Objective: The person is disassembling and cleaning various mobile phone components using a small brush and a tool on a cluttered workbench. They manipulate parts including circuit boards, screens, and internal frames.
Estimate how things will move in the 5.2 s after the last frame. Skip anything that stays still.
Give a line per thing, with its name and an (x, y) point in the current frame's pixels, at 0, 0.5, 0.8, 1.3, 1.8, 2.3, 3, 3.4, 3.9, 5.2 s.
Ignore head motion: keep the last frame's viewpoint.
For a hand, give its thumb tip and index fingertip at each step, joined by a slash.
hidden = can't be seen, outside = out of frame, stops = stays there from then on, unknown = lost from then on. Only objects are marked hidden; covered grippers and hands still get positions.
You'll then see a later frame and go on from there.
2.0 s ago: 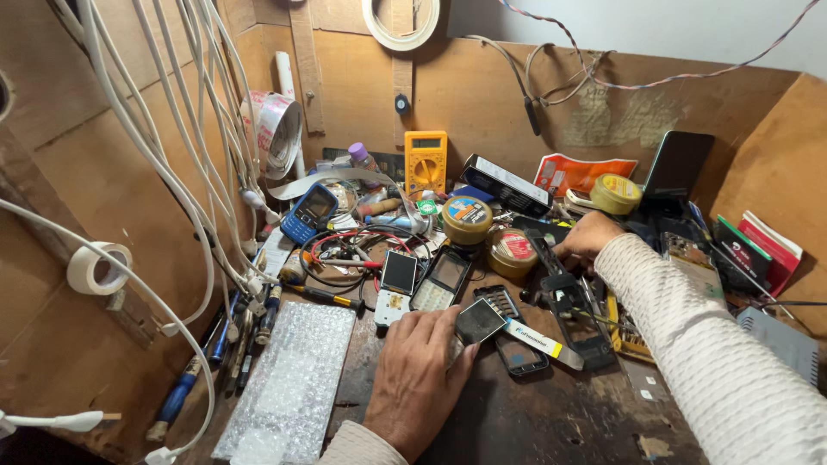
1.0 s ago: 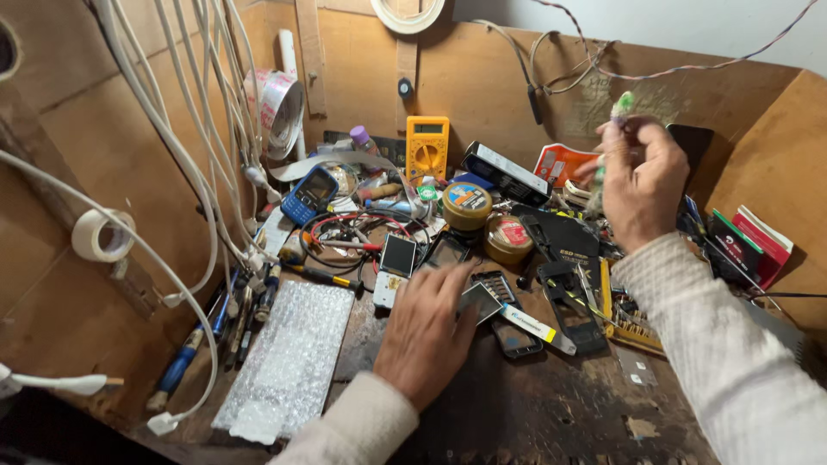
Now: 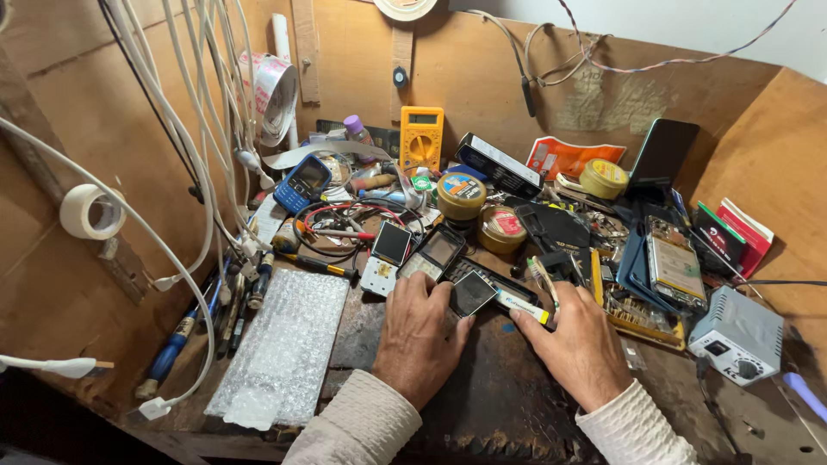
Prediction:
green and white toothbrush: (545, 287) (493, 314) (513, 286) (480, 308) (492, 281) (494, 269) (523, 324) (531, 317) (503, 341) (472, 352)
phone circuit board with screen and white keypad: (468, 300) (464, 296) (464, 297) (462, 296) (460, 296) (461, 297) (460, 299) (456, 298) (456, 308) (449, 310)
left hand: (469, 322)/(448, 294) (466, 321)/(445, 283) (463, 324)/(443, 285) (462, 322)/(444, 286) (464, 322)/(442, 289) (465, 321)/(439, 290) (463, 324)/(439, 291) (460, 325)/(436, 293) (442, 349)/(408, 281) (430, 352)/(376, 275)
right hand: (516, 313)/(547, 290) (494, 329)/(483, 281) (518, 302)/(498, 266) (492, 333)/(474, 296) (498, 299)/(480, 268) (504, 285)/(490, 256) (510, 332)/(497, 304) (529, 330)/(521, 301) (494, 348)/(482, 312) (457, 364)/(434, 339)

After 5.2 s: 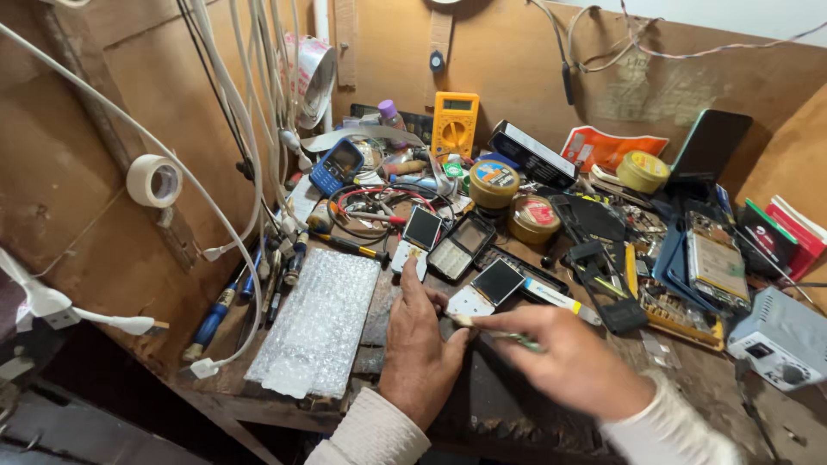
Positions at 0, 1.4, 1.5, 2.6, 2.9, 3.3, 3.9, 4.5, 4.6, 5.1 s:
green and white toothbrush: (508, 336) (554, 314) (547, 318) (488, 310) (483, 318) (493, 317) (538, 327) (549, 315) (516, 300) (541, 289)
left hand: (464, 334)/(413, 256) (444, 285)/(435, 254) (461, 303)/(445, 264) (476, 328)/(441, 265) (477, 329)/(433, 266) (476, 330)/(423, 256) (482, 332)/(423, 254) (480, 330)/(421, 255) (482, 331)/(421, 255) (502, 322)/(457, 256)
right hand: (493, 347)/(469, 322) (557, 330)/(555, 288) (551, 332)/(547, 289) (501, 325)/(477, 287) (510, 337)/(481, 302) (512, 337)/(487, 303) (526, 334)/(497, 301) (557, 335)/(537, 311) (533, 321)/(509, 290) (539, 301)/(529, 275)

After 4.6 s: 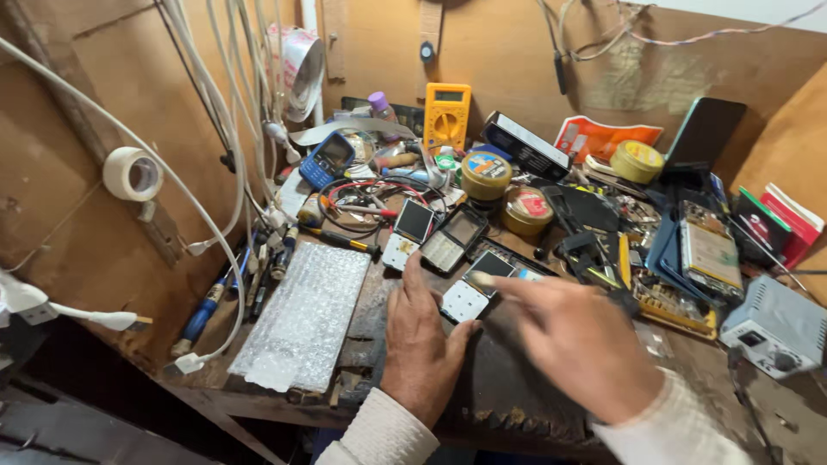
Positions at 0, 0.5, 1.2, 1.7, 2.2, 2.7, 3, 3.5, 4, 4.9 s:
green and white toothbrush: (507, 294) (531, 283) (516, 271) (531, 265) (545, 271) (541, 255) (528, 264) (535, 263) (546, 215) (541, 216)
phone circuit board with screen and white keypad: (477, 285) (484, 286) (482, 280) (484, 278) (487, 280) (485, 282) (486, 280) (488, 279) (497, 275) (496, 276)
left hand: (473, 326)/(411, 250) (493, 317)/(447, 251) (486, 304)/(446, 237) (484, 301)/(446, 237) (486, 304)/(449, 240) (487, 304)/(449, 241) (486, 304)/(450, 241) (487, 303)/(451, 239) (495, 302)/(462, 235) (495, 301)/(463, 238)
right hand: (523, 315)/(500, 284) (530, 295)/(520, 269) (522, 281)/(509, 258) (540, 281)/(526, 255) (533, 275)/(524, 257) (535, 263)/(525, 238) (527, 276)/(516, 254) (539, 274)/(526, 250) (529, 234)/(533, 252) (522, 233)/(532, 251)

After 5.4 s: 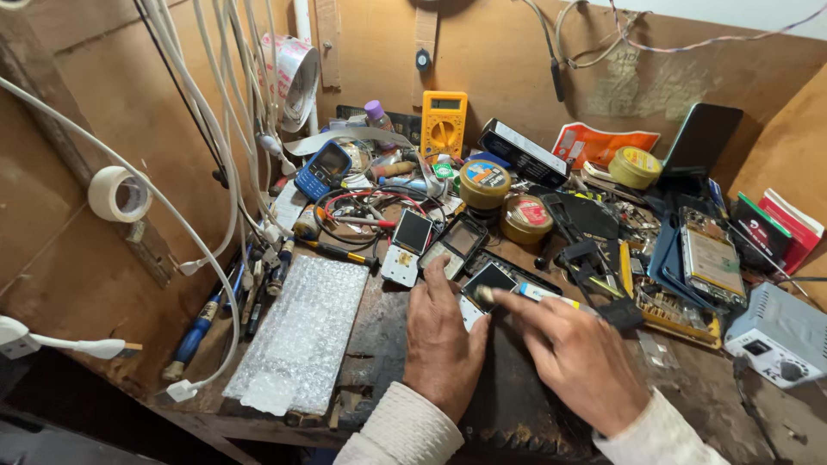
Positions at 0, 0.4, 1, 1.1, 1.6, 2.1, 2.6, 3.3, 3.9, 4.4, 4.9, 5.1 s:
green and white toothbrush: (507, 309) (498, 294) (492, 313) (531, 328) (564, 291) hidden hidden (607, 320) stops
phone circuit board with screen and white keypad: (482, 294) (483, 300) (481, 294) (478, 298) (481, 293) (487, 285) (489, 277) (486, 275) (481, 277) (476, 284) stops
left hand: (480, 318)/(444, 257) (483, 322)/(446, 257) (478, 322)/(437, 255) (478, 325)/(436, 260) (482, 321)/(445, 254) (486, 318)/(452, 255) (486, 316)/(443, 247) (483, 318)/(436, 244) (492, 301)/(431, 247) (490, 304)/(437, 245) (483, 312)/(448, 256) (482, 310)/(447, 257)
right hand: (523, 328)/(496, 288) (509, 315)/(485, 279) (509, 327)/(479, 296) (536, 345)/(511, 321) (565, 293)/(576, 272) (488, 296)/(534, 268) (509, 302)/(527, 290) (477, 334)/(494, 323) (529, 285)/(538, 277) (502, 298)/(514, 286) (489, 300)/(510, 288) (487, 302)/(508, 292)

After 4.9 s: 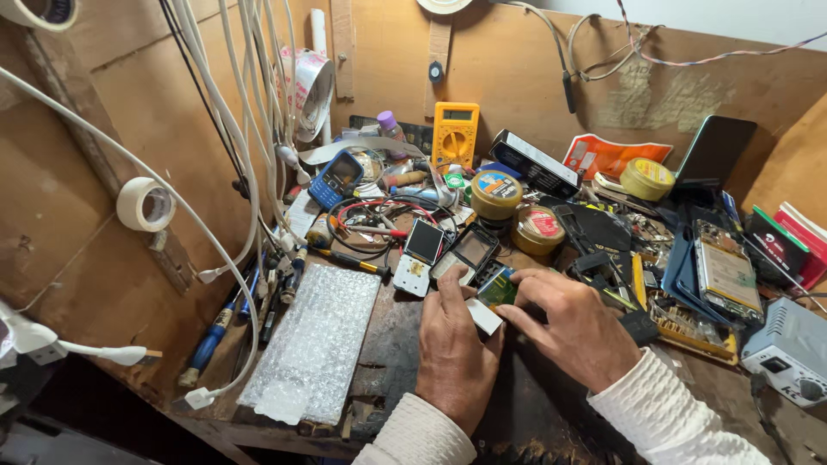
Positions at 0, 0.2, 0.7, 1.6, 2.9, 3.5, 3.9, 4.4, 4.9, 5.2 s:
right hand: (504, 313)/(525, 302) (501, 314)/(523, 305) (501, 316)/(522, 307) (504, 322)/(518, 305) (505, 315)/(512, 305) (505, 307)/(515, 296) (513, 296)/(513, 285) (499, 308)/(511, 300) (501, 308)/(515, 299) (501, 300)/(507, 266)

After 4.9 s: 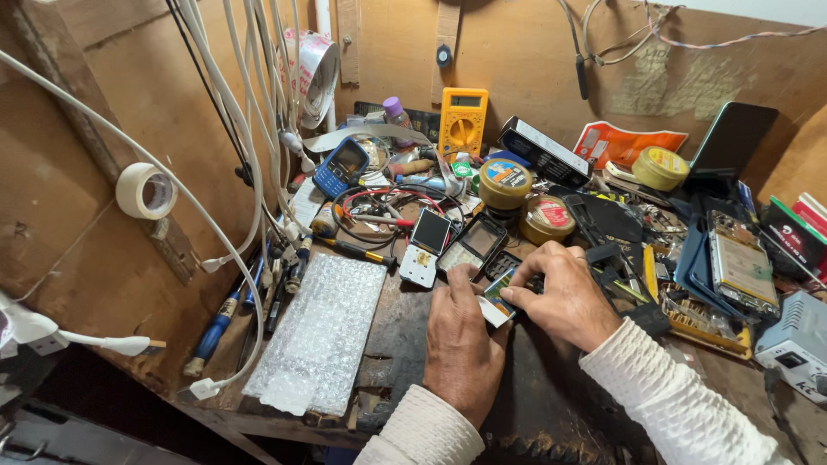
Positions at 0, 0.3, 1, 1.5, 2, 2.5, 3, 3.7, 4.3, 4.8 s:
phone circuit board with screen and white keypad: (500, 298) (505, 295) (512, 285) (520, 283) (504, 283) (501, 287) (515, 298) (512, 310) stops
left hand: (501, 323)/(475, 269) (508, 321)/(479, 268) (523, 324)/(482, 260) (516, 318)/(495, 266) (501, 311)/(465, 252) (504, 315)/(468, 255) (514, 326)/(492, 266) (731, 360)/(784, 304) (770, 374)/(818, 329) (718, 375)/(750, 322)
right hand: (508, 299)/(522, 290) (509, 291)/(515, 257) (527, 274)/(523, 250) (532, 273)/(528, 247) (550, 267)/(551, 248) (540, 306)/(547, 271) (729, 326)/(756, 329) (812, 383)/outside outside (761, 335)/(772, 314)

